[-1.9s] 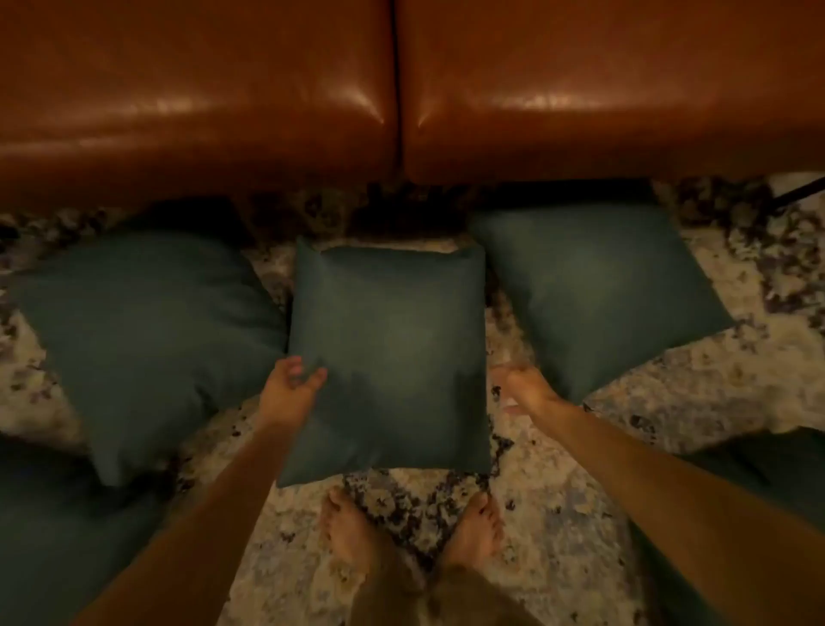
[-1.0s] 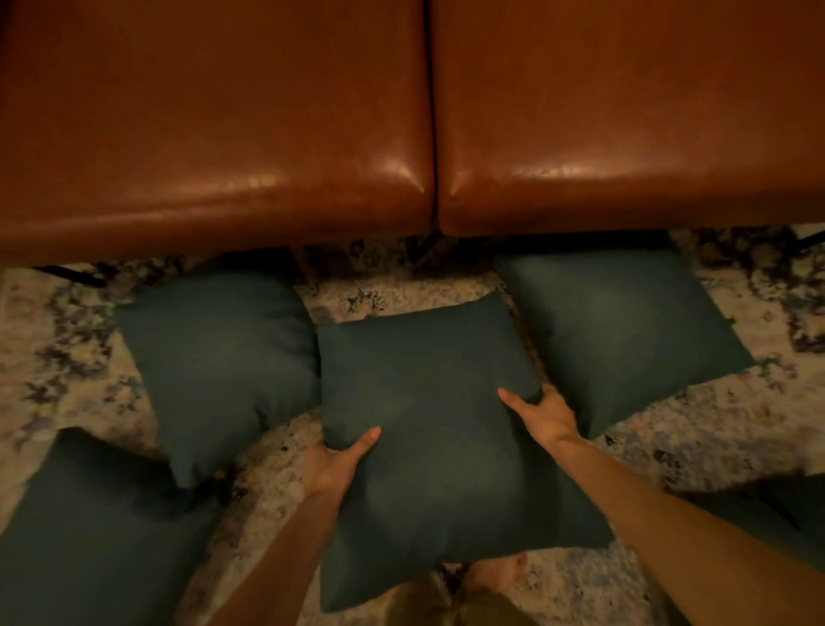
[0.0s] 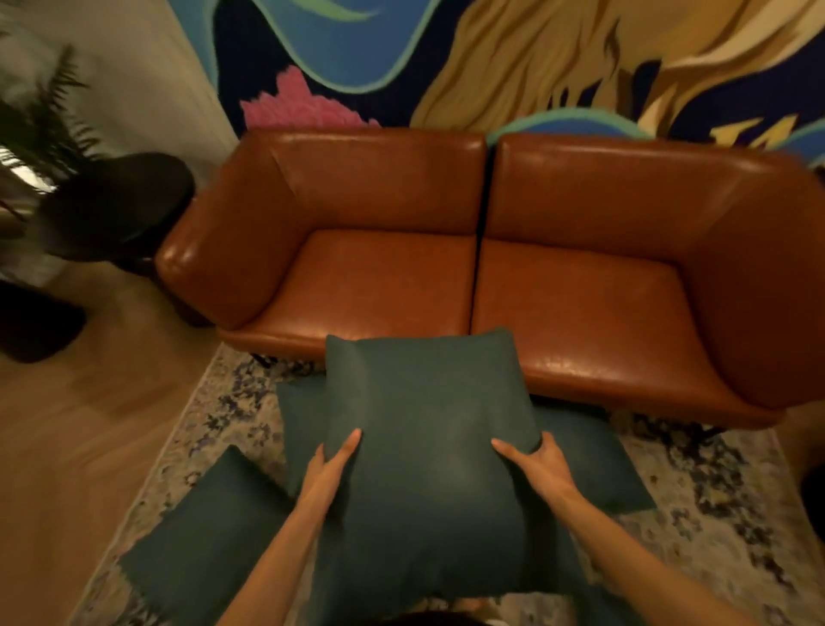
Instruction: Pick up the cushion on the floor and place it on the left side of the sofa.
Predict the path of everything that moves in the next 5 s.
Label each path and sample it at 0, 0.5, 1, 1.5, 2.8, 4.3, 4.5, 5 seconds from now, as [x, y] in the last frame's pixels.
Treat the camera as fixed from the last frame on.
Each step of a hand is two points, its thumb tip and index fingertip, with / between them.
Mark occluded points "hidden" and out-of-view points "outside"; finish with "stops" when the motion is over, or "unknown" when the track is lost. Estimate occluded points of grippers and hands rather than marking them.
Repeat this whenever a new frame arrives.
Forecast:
teal square cushion: [432, 471] [390, 393] [309, 311] [296, 268] [336, 232] [298, 247] stops
left hand: [358, 429]/[342, 440] [330, 378]/[299, 371] [278, 289]/[253, 269] [276, 245]/[255, 217] [320, 186]/[319, 180] [259, 270]/[259, 262] [244, 308]/[248, 302] [220, 407]/[228, 402]
right hand: [492, 447]/[521, 437] [445, 368]/[478, 367] [322, 279]/[368, 269] [290, 179]/[327, 183] [364, 178]/[368, 182] [310, 247]/[305, 244] [289, 277]/[284, 276] [305, 362]/[302, 366]

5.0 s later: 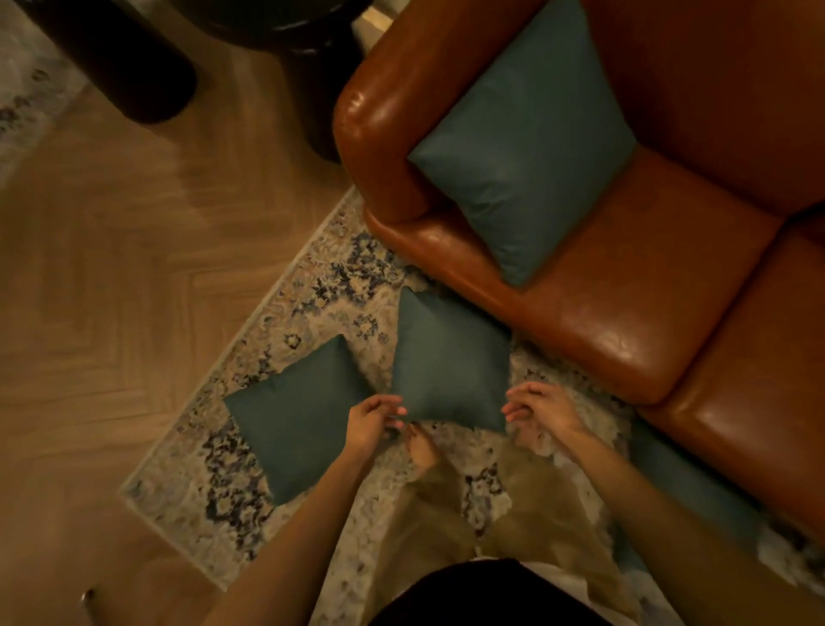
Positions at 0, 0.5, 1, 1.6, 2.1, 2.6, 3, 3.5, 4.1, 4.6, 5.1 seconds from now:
teal square cushion: [451, 359] [451, 359] [451, 359] [461, 377] [504, 438] [578, 465] [635, 436] [608, 355] [696, 213] [767, 162] [698, 165]
left hand: [391, 412]/[402, 406] [408, 387]/[415, 383] [412, 368]/[412, 364] [421, 369]/[416, 373] [443, 413]/[448, 426] [524, 459]/[488, 426] [583, 436]/[575, 420] [525, 291]/[497, 300] [701, 217]/[639, 159] outside [760, 157]/[691, 136]
right hand: [516, 397]/[509, 399] [509, 402]/[504, 405] [503, 390]/[501, 392] [500, 378]/[511, 380] [558, 427]/[558, 429] [682, 477]/[665, 451] [750, 463]/[736, 429] outside [806, 130]/[810, 93] outside [819, 99]/[791, 132]

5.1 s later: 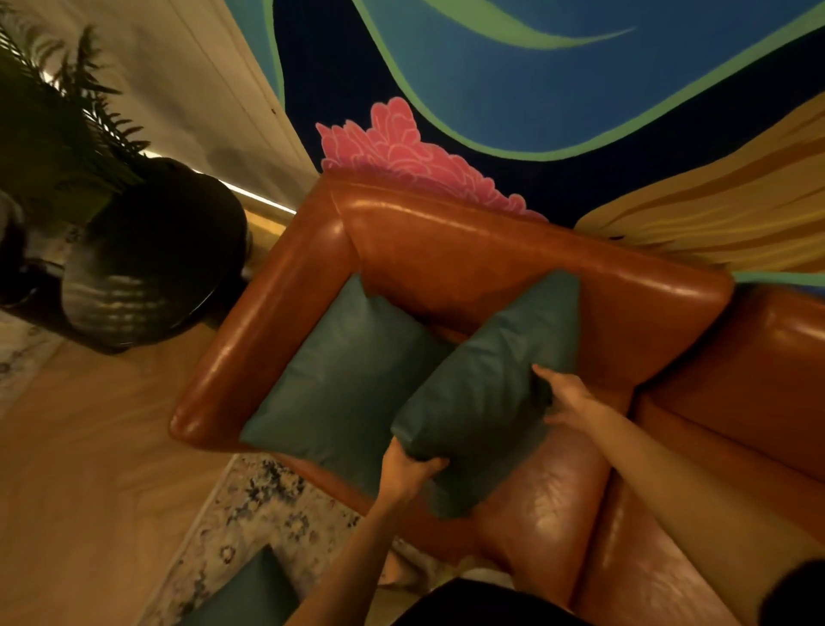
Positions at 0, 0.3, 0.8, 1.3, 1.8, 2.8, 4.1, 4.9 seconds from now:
teal square cushion: [492, 394] [459, 403] stops
teal square cushion: [245, 596] [245, 596] [245, 596] [245, 596] [245, 596] [245, 596] outside outside
left hand: [455, 462]/[422, 426] [393, 450]/[376, 445] [369, 475]/[382, 475] [324, 564]/[335, 570] outside outside outside outside
right hand: [529, 367]/[537, 379] [489, 371]/[507, 365] [468, 418]/[462, 425] [379, 517]/[374, 534] outside outside outside outside

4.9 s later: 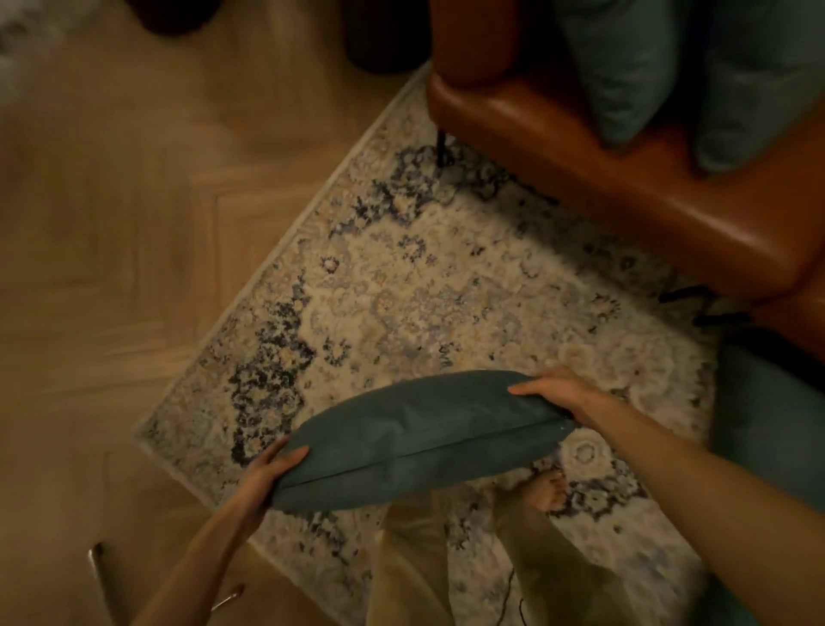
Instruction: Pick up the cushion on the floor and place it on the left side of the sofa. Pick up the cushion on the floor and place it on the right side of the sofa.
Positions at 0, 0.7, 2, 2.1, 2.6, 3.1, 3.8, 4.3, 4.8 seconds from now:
teal square cushion: [419, 439] outside outside outside outside outside outside outside outside
left hand: [304, 449]/[294, 438] outside outside outside outside outside outside outside outside
right hand: [507, 394]/[518, 398] outside outside outside outside outside outside outside outside

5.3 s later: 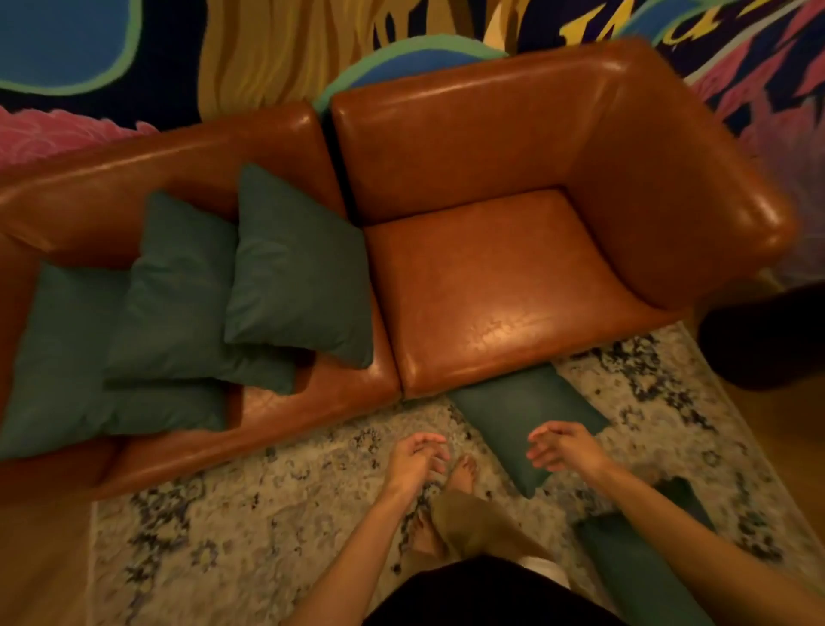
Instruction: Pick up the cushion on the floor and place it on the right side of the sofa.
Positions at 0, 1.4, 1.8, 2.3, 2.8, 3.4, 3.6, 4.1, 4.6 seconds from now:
teal square cushion: [526, 416] [526, 416] [526, 416] [526, 416] [534, 413] [562, 473] [562, 527] [539, 437] [489, 323]
left hand: [436, 453]/[444, 450] [565, 546]/[577, 541] [559, 533]/[571, 526] [535, 502]/[518, 502] [550, 478]/[549, 486] [595, 502]/[589, 511] [598, 522]/[588, 542] [606, 549]/[623, 550] [471, 450]/[481, 465]
right hand: [539, 436]/[533, 445] [651, 517]/[654, 523] [630, 517]/[632, 521] [590, 487]/[590, 491] [597, 496]/[597, 501] [618, 492]/[632, 522] [630, 473]/[638, 498] [627, 342]/[620, 340] [543, 244]/[550, 214]

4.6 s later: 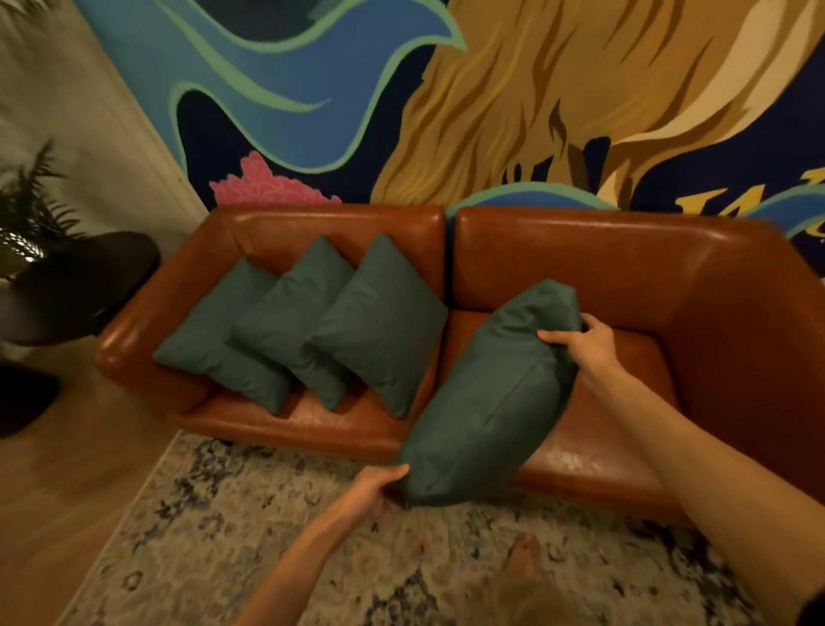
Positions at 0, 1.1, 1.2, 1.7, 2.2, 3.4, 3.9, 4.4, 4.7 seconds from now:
teal square cushion: [492, 398] [468, 291] [457, 294] [452, 328] [448, 330] [443, 330] [443, 330] [443, 330] hidden
left hand: [413, 471]/[414, 488] [455, 306]/[437, 302] [431, 312]/[425, 312] [403, 316]/[397, 321] [410, 325]/[398, 338] [583, 328]/[598, 329] [669, 545]/[690, 559] outside outside
right hand: [536, 332]/[555, 315] [439, 299]/[445, 274] [424, 308]/[427, 286] [445, 294]/[466, 310] [445, 278]/[461, 280] [623, 346]/[616, 344] [725, 585]/[709, 586] outside outside

